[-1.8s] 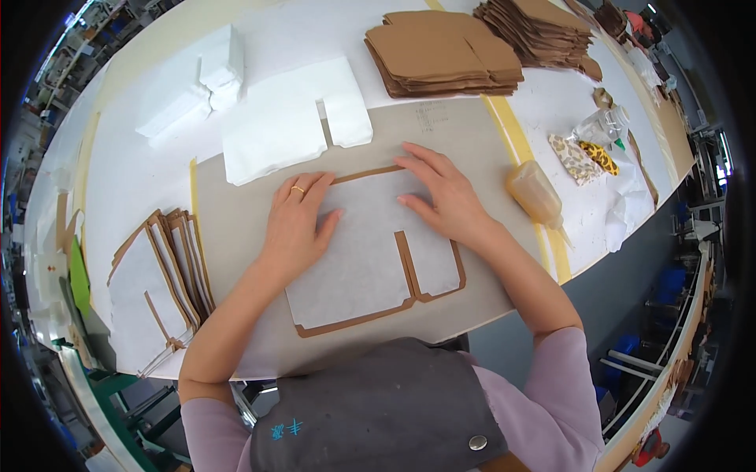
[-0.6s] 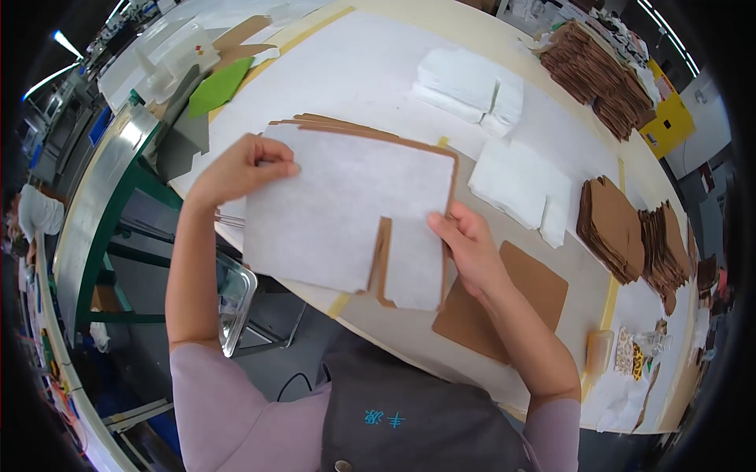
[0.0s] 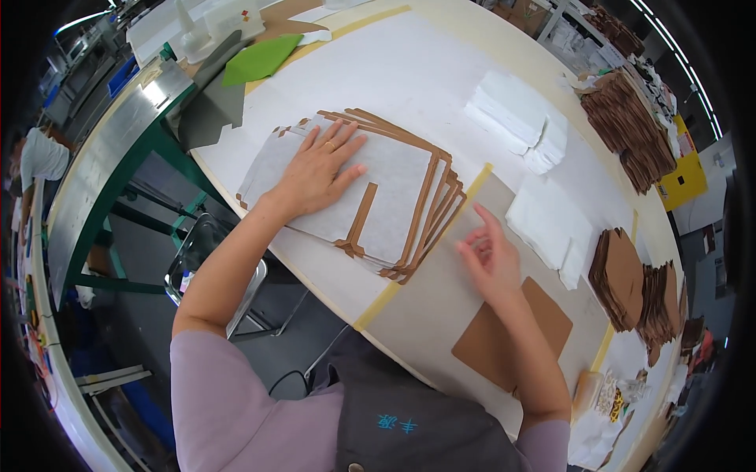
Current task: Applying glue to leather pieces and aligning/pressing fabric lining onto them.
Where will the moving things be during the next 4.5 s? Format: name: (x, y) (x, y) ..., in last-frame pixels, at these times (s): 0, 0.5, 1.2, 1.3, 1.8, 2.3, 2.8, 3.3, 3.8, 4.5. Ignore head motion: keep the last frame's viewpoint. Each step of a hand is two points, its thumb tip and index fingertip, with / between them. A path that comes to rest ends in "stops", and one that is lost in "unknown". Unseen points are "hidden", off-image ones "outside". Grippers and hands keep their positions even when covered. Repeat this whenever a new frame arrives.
translucent glue squeeze bottle: (586, 393) (585, 392) (593, 405) (584, 407) (575, 395) (576, 390) (574, 387) (558, 356) (563, 347) (546, 340)
left hand: (354, 160)/(360, 135) (349, 133)/(338, 177) unknown
right hand: (464, 248)/(482, 208) (588, 393)/(590, 392) (589, 419)/(591, 398) (583, 418)/(583, 399) (573, 401)/(579, 392) (572, 393)/(581, 390) (570, 387)/(579, 389) (548, 359)/(567, 356) (550, 357)/(571, 343) (537, 354)/(552, 329)

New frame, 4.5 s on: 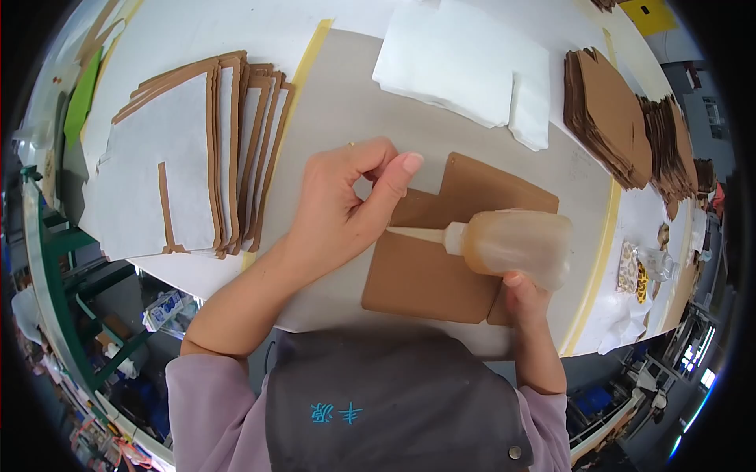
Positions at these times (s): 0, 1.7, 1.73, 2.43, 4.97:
translucent glue squeeze bottle: (514, 244) (589, 327) (586, 330) (599, 285) hidden
left hand: (413, 158)/(382, 188) (376, 119)/(353, 157) (376, 119)/(353, 156) (377, 123)/(355, 162) (436, 125)/(418, 148)
right hand: (499, 275)/(523, 217) (580, 338)/(590, 309) (578, 344)/(588, 315) (584, 301)/(590, 263) (449, 94)/(444, 68)

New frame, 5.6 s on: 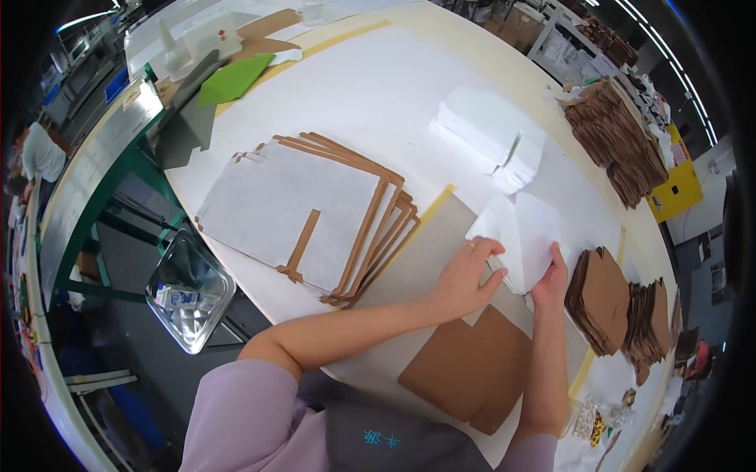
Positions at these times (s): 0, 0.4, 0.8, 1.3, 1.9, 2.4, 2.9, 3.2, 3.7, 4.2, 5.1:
white fabric lining sheet: (520, 236) (528, 249) (533, 256) (527, 263) (548, 229) (562, 217) (527, 258) (511, 264) (523, 265) (520, 259) (475, 370)
left hand: (504, 272)/(501, 255) (501, 241)/(535, 213) (498, 247)/(519, 244) (511, 256)/(536, 258) (528, 200)/(530, 200) (507, 193)/(533, 195) (511, 227)/(496, 234) (497, 231)/(477, 227) (496, 249)/(482, 224) (490, 243)/(470, 217) (429, 343)/(447, 341)
right hand: (553, 243)/(545, 238) (526, 286)/(548, 257) (546, 315)/(549, 302) (557, 301)/(558, 302) (594, 260)/(592, 256) (594, 287)/(596, 275) (559, 313)/(563, 306) (549, 300)/(548, 297) (547, 295)/(554, 296) (548, 298)/(546, 306) (503, 411)/(509, 396)

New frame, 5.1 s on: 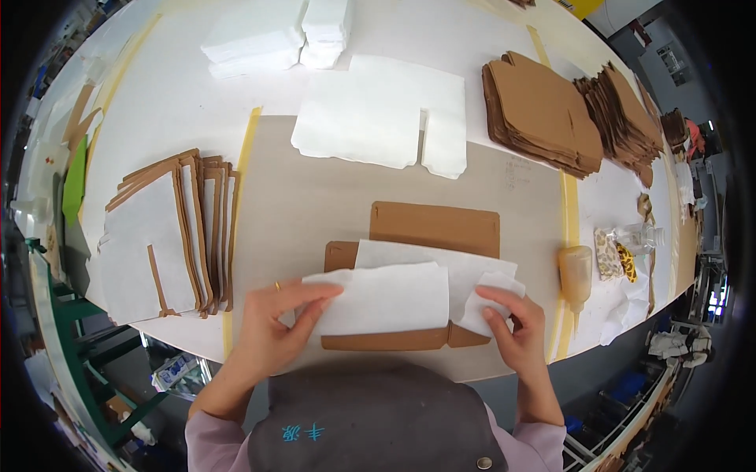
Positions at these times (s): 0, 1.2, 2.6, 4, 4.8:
white fabric lining sheet: (408, 289) (413, 257) (414, 259) (414, 257) (437, 247)
left hand: (321, 296)/(338, 284) (343, 271)/(358, 254) (340, 278)/(349, 256) (339, 285)/(333, 244) (444, 296)/(459, 236)
right hand: (484, 311)/(480, 290) (490, 270)/(487, 245) (488, 271)/(486, 248) (486, 271)/(485, 248) (486, 264)/(484, 244)

